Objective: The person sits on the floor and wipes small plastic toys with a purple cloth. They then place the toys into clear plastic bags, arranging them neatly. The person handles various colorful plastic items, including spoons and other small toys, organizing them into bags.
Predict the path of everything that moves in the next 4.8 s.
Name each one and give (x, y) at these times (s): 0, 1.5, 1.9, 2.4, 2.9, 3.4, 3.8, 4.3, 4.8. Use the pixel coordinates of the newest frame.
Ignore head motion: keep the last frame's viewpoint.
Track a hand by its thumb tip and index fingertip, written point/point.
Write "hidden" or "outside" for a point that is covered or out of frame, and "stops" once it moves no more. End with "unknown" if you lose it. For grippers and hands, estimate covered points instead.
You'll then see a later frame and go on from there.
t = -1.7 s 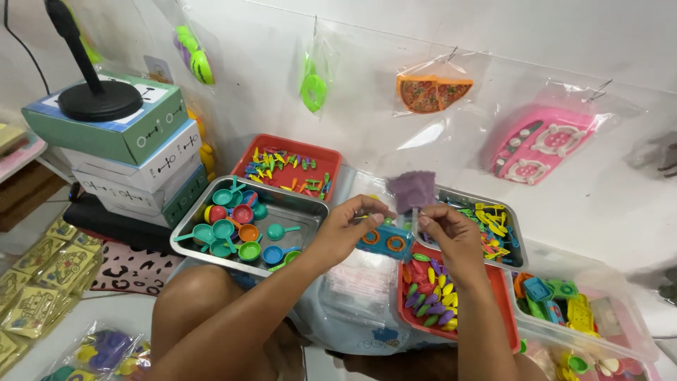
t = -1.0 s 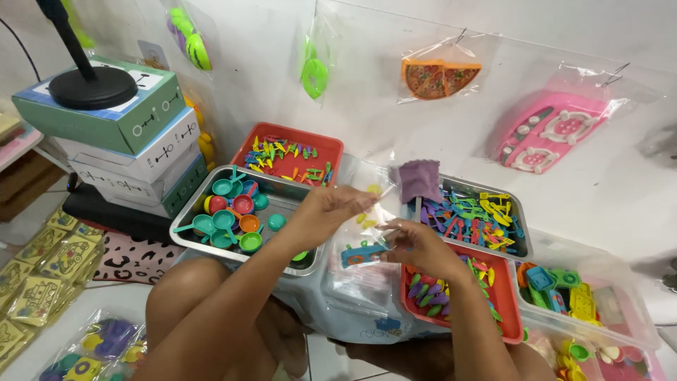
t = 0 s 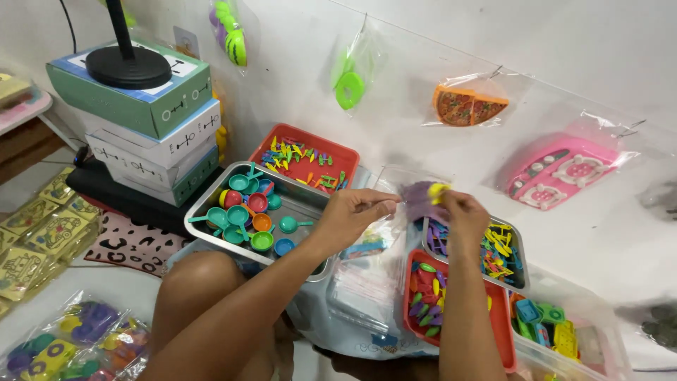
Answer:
clear plastic bag: (372, 220) (360, 238) (365, 229) (392, 221) (399, 225) (396, 209) (386, 131) (388, 149) (395, 161)
blue toy stove with orange burners: (362, 249) (348, 266) (357, 264) (380, 260) (379, 262) (398, 258) (362, 188) (351, 212) (354, 227)
yellow toy pot: (437, 193) (392, 193) (377, 199) (390, 206) (376, 250) (391, 234) (356, 153) (350, 183) (357, 198)
left hand: (395, 205)/(400, 195) (399, 208)/(400, 201) (396, 204)/(398, 192) (402, 201)/(406, 189) (407, 205)/(410, 201) (398, 264)/(406, 214) (377, 173)/(377, 156) (365, 201)/(362, 189) (369, 217)/(371, 203)
right hand: (443, 196)/(442, 195) (404, 189)/(406, 189) (398, 197)/(403, 182) (416, 230)/(420, 225) (402, 245)/(411, 226) (408, 233)/(412, 225) (426, 227)/(428, 217) (376, 208)/(376, 208) (401, 203)/(400, 194)

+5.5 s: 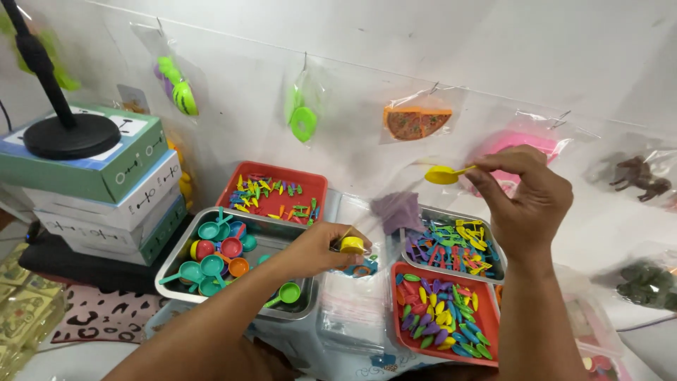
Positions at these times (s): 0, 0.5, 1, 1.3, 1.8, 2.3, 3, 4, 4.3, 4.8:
clear plastic bag: (389, 214) (394, 212) (392, 235) (393, 238) (375, 234) (362, 197) (325, 184) (352, 197) (383, 221) (379, 235)
blue toy stove with orange burners: (360, 267) (367, 263) (372, 285) (374, 295) (366, 298) (350, 273) (316, 265) (331, 279) (343, 288) (348, 292)
yellow toy pot: (352, 246) (354, 246) (359, 270) (364, 276) (358, 266) (339, 244) (303, 233) (323, 250) (338, 261) (343, 267)
yellow toy frying pan: (443, 175) (451, 194) (445, 217) (438, 237) (383, 276) (365, 251) (324, 241) (339, 263) (358, 275) (366, 282)
pair of small yellow toy pieces: hidden hidden hidden hidden hidden hidden (360, 252) (395, 213) (493, 175) (412, 196)
left hand: (363, 259)/(369, 249) (367, 261)/(374, 250) (373, 286)/(378, 270) (377, 291)/(383, 275) (376, 282)/(375, 269) (358, 250)/(351, 249) (323, 244)/(317, 243) (340, 261)/(331, 260) (352, 271)/(355, 262) (358, 280)/(361, 268)
right hand: (468, 166)/(481, 163) (463, 178)/(474, 170) (457, 201)/(467, 190) (440, 212)/(438, 203) (414, 260)/(413, 233) (398, 254)/(394, 231) (356, 264)/(353, 247) (401, 222)/(402, 203) (497, 186)/(513, 173) (429, 192)/(430, 183)

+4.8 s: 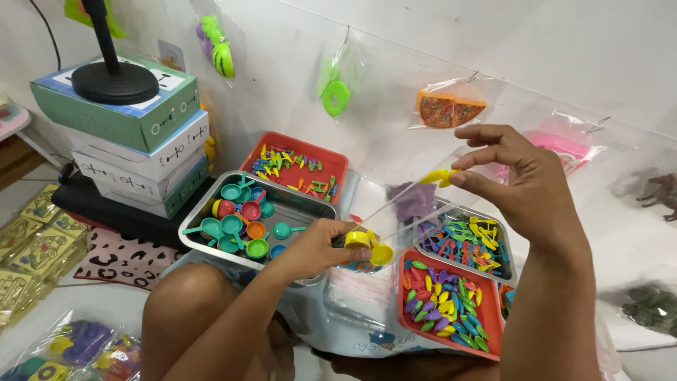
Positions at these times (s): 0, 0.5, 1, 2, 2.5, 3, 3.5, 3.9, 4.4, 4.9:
clear plastic bag: (397, 214) (393, 197) (377, 181) (390, 205) (393, 221) (391, 216) (395, 225) (392, 232) (387, 235) (388, 236)
blue toy stove with orange burners: (360, 265) (359, 258) (346, 223) (356, 270) (360, 278) (361, 267) (372, 268) (381, 262) (377, 269) (376, 268)
yellow toy pot: (358, 240) (355, 229) (334, 209) (357, 238) (363, 249) (363, 236) (373, 242) (377, 247) (373, 254) (373, 254)
yellow toy frying pan: (381, 254) (382, 245) (360, 212) (383, 257) (389, 266) (387, 252) (397, 256) (401, 257) (396, 260) (396, 259)
pair of small yellow toy pieces: (438, 177) (381, 229) (354, 203) (380, 243) (387, 255) (384, 244) (394, 247) (394, 250) (387, 254) (386, 254)
pair of small red toy pieces: hidden hidden hidden (509, 151) (425, 182) (385, 229) (391, 234) (393, 241) (385, 245) (385, 247)
left hand: (371, 253)/(374, 244) (373, 242)/(368, 236) (350, 215)/(345, 206) (370, 250)/(376, 245) (377, 260)/(382, 256) (379, 251)/(376, 244) (387, 257)/(389, 232) (385, 229)/(389, 224) (381, 228)/(384, 226) (376, 227)/(361, 196)
right hand: (456, 174)/(459, 166) (418, 222)/(409, 187) (365, 226)/(366, 213) (520, 156)/(532, 146) (440, 157)/(435, 157) (398, 224)/(395, 217) (409, 230)/(405, 223) (411, 241)/(410, 230) (414, 239)/(408, 237) (418, 242)/(424, 228)

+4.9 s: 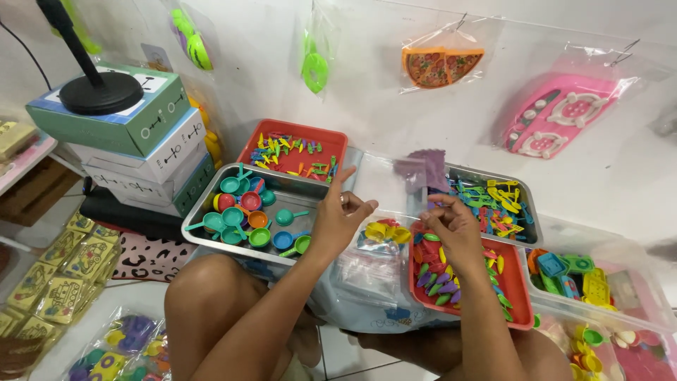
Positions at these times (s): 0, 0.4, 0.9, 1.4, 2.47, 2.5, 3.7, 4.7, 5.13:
clear plastic bag: (389, 212) (387, 229) (387, 225) (375, 227) (395, 216) (395, 215) (371, 224) (379, 225) (391, 232)
yellow toy pot: (376, 232) (376, 233) (372, 219) (363, 216) (385, 207) (387, 207) hidden (364, 212) (381, 222)
yellow toy frying pan: (400, 235) (401, 235) (404, 220) (393, 222) (414, 212) (416, 211) hidden (394, 212) (411, 227)
pair of small yellow toy pieces: (389, 231) (390, 230) (389, 217) (382, 218) (401, 206) (403, 206) hidden (381, 211) (397, 226)
pair of small red toy pieces: (388, 223) (387, 223) (382, 201) (376, 202) (394, 191) (396, 191) hidden (376, 194) (392, 207)
left hand: (374, 204)/(357, 174) (371, 229)/(373, 214) (365, 193)/(370, 196) (359, 190)/(362, 191) (389, 225)/(378, 220) (386, 221)/(380, 217) (346, 197)/(401, 201) (372, 216)/(385, 204) (403, 251)/(403, 237)
right hand: (423, 215)/(428, 199) (415, 228)/(416, 218) (418, 226)/(405, 214) (386, 251)/(385, 216) (394, 230)/(404, 197) (396, 230)/(406, 196) (363, 235)/(366, 197) (385, 230)/(412, 205) (423, 217)/(436, 191)

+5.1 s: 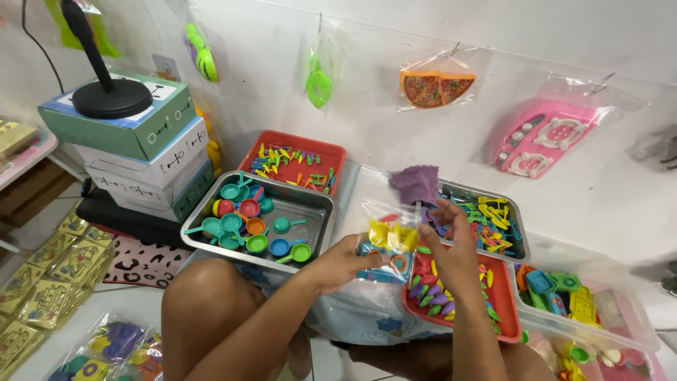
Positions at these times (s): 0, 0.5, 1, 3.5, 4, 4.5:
clear plastic bag: (387, 243) (399, 282) (404, 287) (119, 344) (125, 339) (107, 324)
blue toy stove with orange burners: (383, 261) (393, 298) (397, 301) (130, 348) (134, 343) (116, 332)
yellow toy pot: (379, 233) (398, 267) (399, 269) (105, 346) (114, 342) (95, 325)
yellow toy frying pan: (406, 239) (420, 280) (425, 281) (120, 332) (126, 329) (105, 315)
pair of small yellow toy pieces: (394, 237) (412, 271) (415, 275) hidden hidden hidden
pair of small red toy pieces: (389, 219) (416, 257) (416, 258) hidden hidden hidden
left hand: (398, 261)/(398, 249) (405, 296)/(411, 288) (399, 304)/(412, 292) (129, 349)/(115, 357) (128, 342)/(117, 355) (88, 327)/(63, 328)
right hand: (418, 230)/(431, 206) (402, 233)/(397, 233) (421, 245)/(418, 248) unknown

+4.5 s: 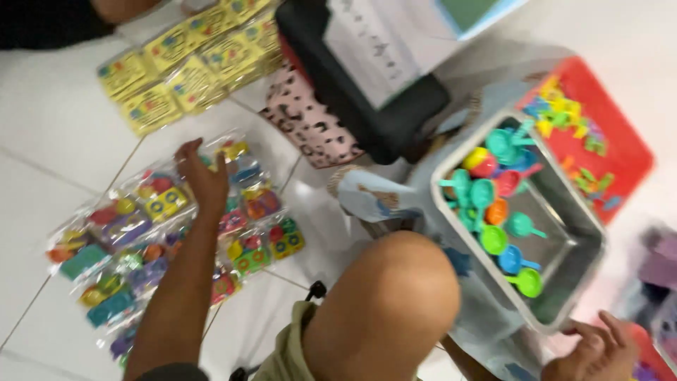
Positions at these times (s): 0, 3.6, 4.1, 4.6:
right hand: (606, 345)/(585, 332) outside outside outside

